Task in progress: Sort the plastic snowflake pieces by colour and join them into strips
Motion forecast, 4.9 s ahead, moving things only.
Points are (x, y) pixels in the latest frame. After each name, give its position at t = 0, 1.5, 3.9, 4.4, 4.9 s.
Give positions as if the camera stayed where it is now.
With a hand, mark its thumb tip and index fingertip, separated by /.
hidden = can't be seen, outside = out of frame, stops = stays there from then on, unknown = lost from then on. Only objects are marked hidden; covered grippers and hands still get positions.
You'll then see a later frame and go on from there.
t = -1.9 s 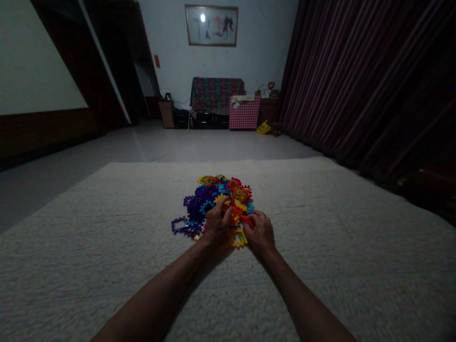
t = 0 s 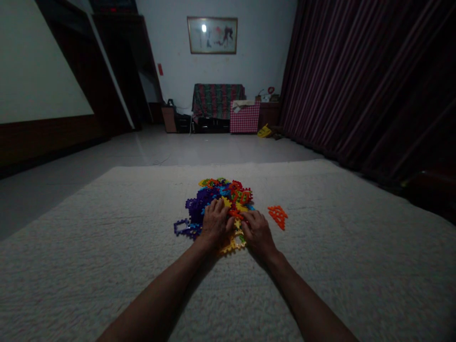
orange toothed piece: (237, 215) (277, 213) stops
left hand: (231, 218)/(230, 210) (214, 202)/(217, 198) (202, 207)/(202, 199) (197, 206)/(198, 207) (199, 209)/(199, 200)
right hand: (244, 222)/(238, 217) (258, 217)/(254, 211) (250, 214)/(247, 211) unknown

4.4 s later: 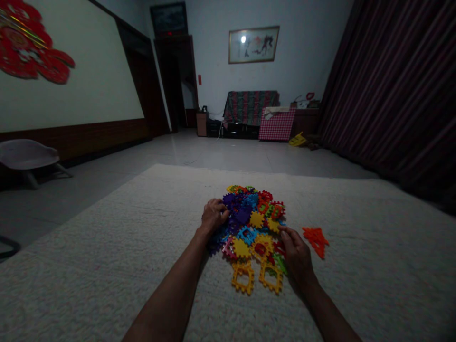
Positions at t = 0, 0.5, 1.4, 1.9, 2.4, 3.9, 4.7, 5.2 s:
small orange snowflake piece: hidden hidden hidden hidden hidden (234, 200) (268, 224) (275, 229)
left hand: (225, 211)/(225, 213) (226, 215)/(226, 206) (224, 216)/(224, 212) (227, 214)/(226, 212) (212, 207)/(217, 198) (228, 202)/(228, 203) (258, 222)/(257, 223) (262, 227)/(264, 228)

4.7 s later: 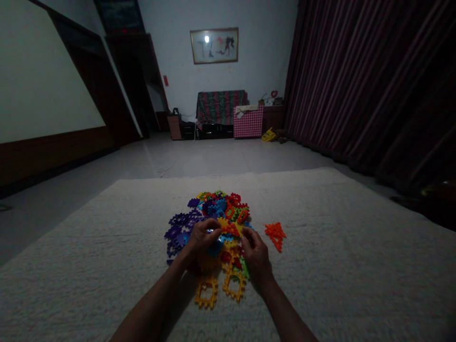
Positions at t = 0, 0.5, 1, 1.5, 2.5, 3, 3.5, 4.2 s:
small orange snowflake piece: (230, 230) (236, 233) (238, 235) (250, 233) (274, 228) (274, 228) (274, 228) hidden
orange square frame piece: hidden hidden hidden (242, 216) (247, 222) (242, 216) (244, 215) (270, 224)
left hand: (220, 230)/(220, 231) (224, 234)/(227, 234) (219, 232)/(224, 230) (216, 230)/(221, 227) (216, 228)/(221, 224) (183, 207)/(183, 205) unknown

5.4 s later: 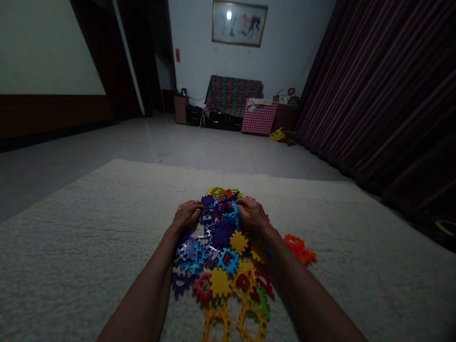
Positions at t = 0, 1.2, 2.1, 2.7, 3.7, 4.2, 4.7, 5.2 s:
orange open snowflake piece: (225, 198) (242, 191) (286, 243) (294, 241) (294, 236) stops
left hand: (198, 211)/(204, 210) (197, 211)/(202, 209) (196, 214)/(200, 211) (196, 213)/(200, 211) (238, 227)/(240, 219) (234, 218)/(235, 218) (232, 220)/(236, 218) (224, 218)/(231, 215)
right hand: (238, 206)/(233, 204) (243, 190)/(240, 188) (284, 250)/(285, 236) (292, 250)/(291, 238) (265, 246)/(261, 234) (245, 250)/(241, 239) (261, 221)/(261, 213) (264, 218)/(258, 214)

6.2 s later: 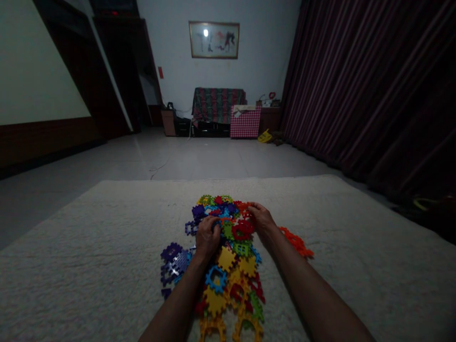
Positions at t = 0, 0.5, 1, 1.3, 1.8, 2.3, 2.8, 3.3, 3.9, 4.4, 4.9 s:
orange gear ring piece: (244, 206) (285, 222) (260, 235) (260, 235) (259, 237) (282, 233) stops
left hand: (215, 225)/(221, 221) (216, 225)/(220, 221) (217, 225)/(220, 221) (216, 225)/(219, 221) (216, 225)/(219, 221) (214, 224)/(218, 220) (214, 224)/(218, 220) (224, 228)/(224, 220) (222, 230)/(225, 227) (209, 226)/(214, 222) (182, 220)/(186, 214)
right hand: (247, 206)/(247, 205) (287, 219)/(287, 215) (289, 219)/(287, 214) (310, 230)/(305, 227) (262, 242)/(257, 232) (288, 237)/(280, 226) (256, 255)/(246, 250) (256, 260)/(243, 253) (255, 254)/(242, 246) (255, 250)/(245, 248) (255, 250)/(245, 249)

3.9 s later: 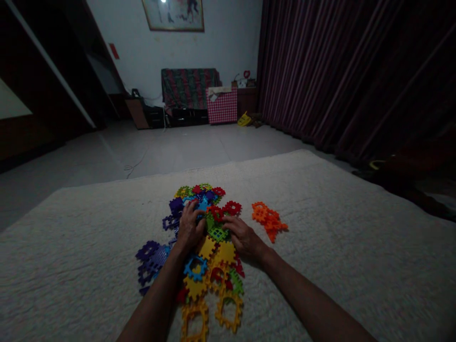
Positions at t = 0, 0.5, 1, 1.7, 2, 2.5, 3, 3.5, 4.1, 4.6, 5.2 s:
orange gear ring piece: (214, 210) (214, 210) (214, 210) (214, 210) (213, 209) (212, 207) (258, 204) (258, 207) (258, 209) (258, 209) hidden
solid orange square piece: hidden hidden hidden hidden hidden hidden (210, 208) (210, 208) (209, 207) (217, 199) (259, 217)
left hand: (202, 219)/(205, 215) (187, 217)/(193, 212) (159, 217)/(163, 209) (165, 220)/(168, 215) (184, 207)/(187, 201) (200, 209)/(199, 199) (200, 216)/(200, 219) (194, 219)/(196, 216) (194, 219)/(198, 216) (195, 218)/(197, 216) (221, 250)/(222, 236)
right hand: (235, 235)/(222, 231) (235, 232)/(224, 232) (234, 231)/(225, 233) (235, 230)/(227, 232) (227, 220)/(221, 220) (214, 204)/(212, 203) (259, 200)/(256, 197) (247, 202)/(239, 196) (208, 209)/(215, 206) (224, 196)/(224, 197) (265, 212)/(263, 210)

